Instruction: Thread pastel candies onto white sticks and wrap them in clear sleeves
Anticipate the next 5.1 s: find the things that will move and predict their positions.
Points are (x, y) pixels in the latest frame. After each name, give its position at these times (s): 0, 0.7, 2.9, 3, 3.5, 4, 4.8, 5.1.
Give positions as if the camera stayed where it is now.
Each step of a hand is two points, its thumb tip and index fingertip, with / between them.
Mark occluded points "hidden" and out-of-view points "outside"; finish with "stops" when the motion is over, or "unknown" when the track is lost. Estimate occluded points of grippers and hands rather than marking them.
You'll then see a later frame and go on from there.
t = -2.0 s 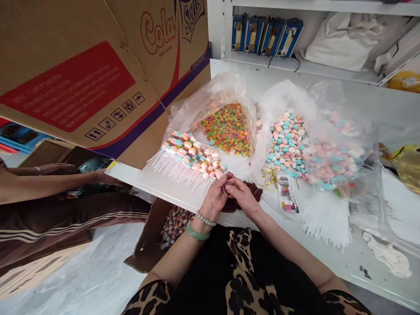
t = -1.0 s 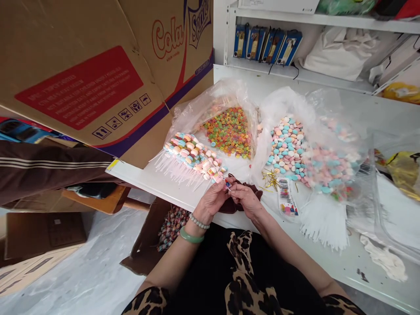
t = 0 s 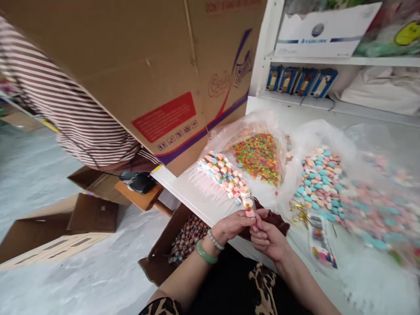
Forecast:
pastel candy skewer: (249, 208) (255, 206) (268, 209) (263, 208) (268, 212) (262, 208) (271, 216) (268, 212)
clear printed sleeve: (250, 211) (257, 209) (270, 207) (265, 206) (270, 209) (264, 207) (273, 215) (270, 211)
gold twist tie: hidden hidden hidden hidden hidden (299, 217) (265, 218) (265, 222)
left hand: (256, 221)/(256, 228) (269, 214)/(269, 217) (264, 217)/(261, 221) (262, 219)/(257, 222) (267, 219)/(261, 223) (260, 214)/(256, 220) (269, 220)/(263, 227) (264, 216)/(259, 221)
right hand: (252, 218)/(255, 230) (260, 220)/(262, 230) (300, 227)/(300, 226) (302, 227)/(302, 228) (300, 226)/(295, 226) (301, 211)/(296, 201) (270, 221)/(269, 220) (267, 223)/(267, 219)

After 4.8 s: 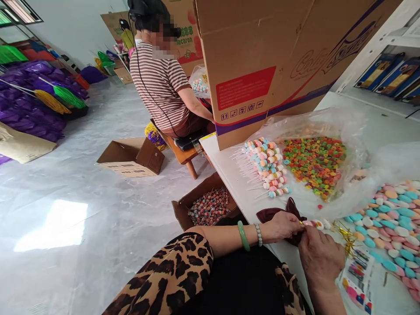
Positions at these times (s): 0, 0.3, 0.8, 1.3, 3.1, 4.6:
pastel candy skewer: (313, 225) (310, 220) (319, 218) (307, 259) hidden hidden
clear printed sleeve: (316, 225) (313, 220) (322, 217) (309, 262) hidden hidden
clear printed sleeve: (358, 276) (358, 276) (358, 276) (358, 276) (358, 276) (304, 225)
left hand: (308, 227)/(298, 231) (304, 221)/(296, 223) (314, 224)/(298, 228) (301, 244)/(288, 237) (248, 221)/(242, 222) (321, 223)/(312, 222)
right hand: (308, 229)/(305, 227) (305, 229)/(304, 226) (305, 228)/(301, 229) (299, 240)/(290, 238) (365, 280)/(370, 283) (322, 232)/(317, 240)

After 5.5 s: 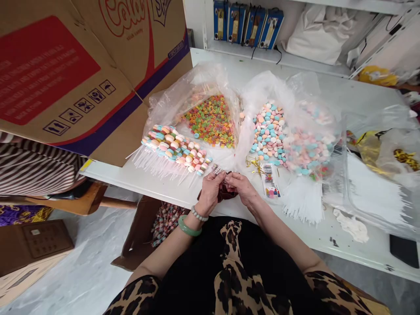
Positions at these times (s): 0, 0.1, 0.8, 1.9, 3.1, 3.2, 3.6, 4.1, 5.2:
clear printed sleeve: (220, 176) (218, 175) (211, 179) (183, 186) (190, 170) (194, 173) (191, 168) (182, 169) (192, 162)
left hand: (226, 171)/(223, 176) (222, 170)/(221, 175) (206, 165)/(206, 166) (177, 179)/(178, 187) (189, 164)/(189, 164) (194, 166)/(193, 163) (191, 163)/(190, 164) (179, 164)/(179, 167) (189, 160)/(190, 160)
right hand: (225, 179)/(227, 182) (224, 181)/(229, 183) (218, 183)/(223, 181) (199, 184)/(199, 188) (233, 185)/(233, 185) (233, 184)/(233, 185) (236, 183)/(236, 184) (212, 172)/(210, 172) (234, 178)/(234, 179)

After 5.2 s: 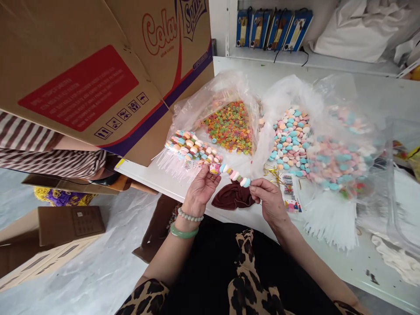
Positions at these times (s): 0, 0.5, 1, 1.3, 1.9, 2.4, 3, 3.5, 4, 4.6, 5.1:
clear printed sleeve: (209, 167) (209, 167) (202, 167) (205, 169) (215, 174) (218, 175) (219, 176) (219, 175) (212, 172) stops
pastel candy skewer: (236, 176) (234, 176) (229, 181) (228, 181) (232, 162) (235, 162) (235, 164) (233, 163) (238, 179) (230, 184) (226, 189)
left hand: (207, 165)/(208, 166) (207, 162)/(207, 161) (210, 166)/(208, 168) (206, 166)/(206, 165) (215, 169)/(213, 170) (219, 171)/(217, 171) (223, 174)/(221, 173) (222, 170)/(220, 172) (209, 167)/(209, 166) (206, 165)/(207, 164) (210, 166)/(210, 168)
right hand: (251, 188)/(251, 189) (247, 189)/(245, 192) (244, 192)/(243, 194) (242, 192)/(242, 192) (231, 179)/(231, 178) (233, 179)/(235, 179) (231, 178)/(238, 184) (226, 180)/(231, 183) (244, 193)/(242, 198) (240, 196)/(237, 200) (235, 198)/(234, 202)

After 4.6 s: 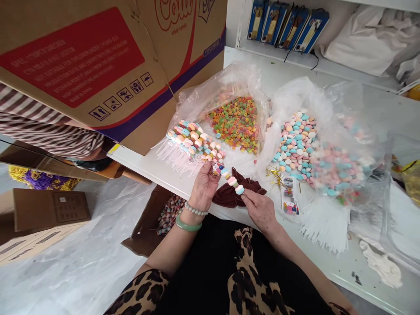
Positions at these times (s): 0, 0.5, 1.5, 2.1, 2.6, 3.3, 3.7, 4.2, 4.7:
pastel candy skewer: (233, 182) (230, 186) (233, 180) (230, 181) (230, 182) (227, 178) (228, 177) (228, 177) (226, 172)
left hand: (210, 160)/(211, 159) (215, 161)/(215, 163) (215, 164)/(212, 168) (214, 165)/(214, 166) (219, 168)/(219, 170) (224, 171)/(223, 172) (225, 174)/(224, 172) (222, 172)/(223, 172) (222, 168)/(220, 172)
right hand: (243, 195)/(239, 199) (239, 197)/(236, 201) (240, 193)/(236, 193) (237, 195)/(233, 195) (237, 194)/(235, 196) (233, 190)/(230, 193) (233, 190)/(231, 191) (233, 189)/(233, 192) (235, 184)/(233, 187)

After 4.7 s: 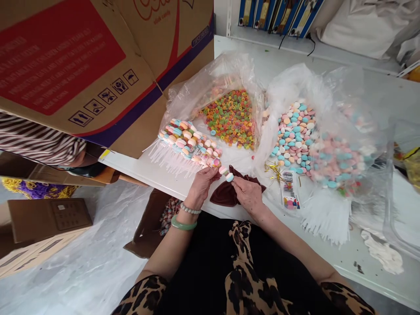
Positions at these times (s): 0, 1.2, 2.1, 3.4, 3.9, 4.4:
clear printed sleeve: (210, 160) (211, 165) (216, 169) (218, 170) stops
left hand: (219, 167)/(217, 171) (218, 166)/(217, 169) (223, 170)/(227, 174) (220, 167)/(222, 169) (220, 168)/(227, 169) (222, 168)/(228, 172)
right hand: (233, 182)/(231, 186) (228, 189)/(229, 193) (229, 183)/(228, 186) (233, 182)/(231, 182) (228, 183)/(230, 190) (229, 180)/(228, 187)

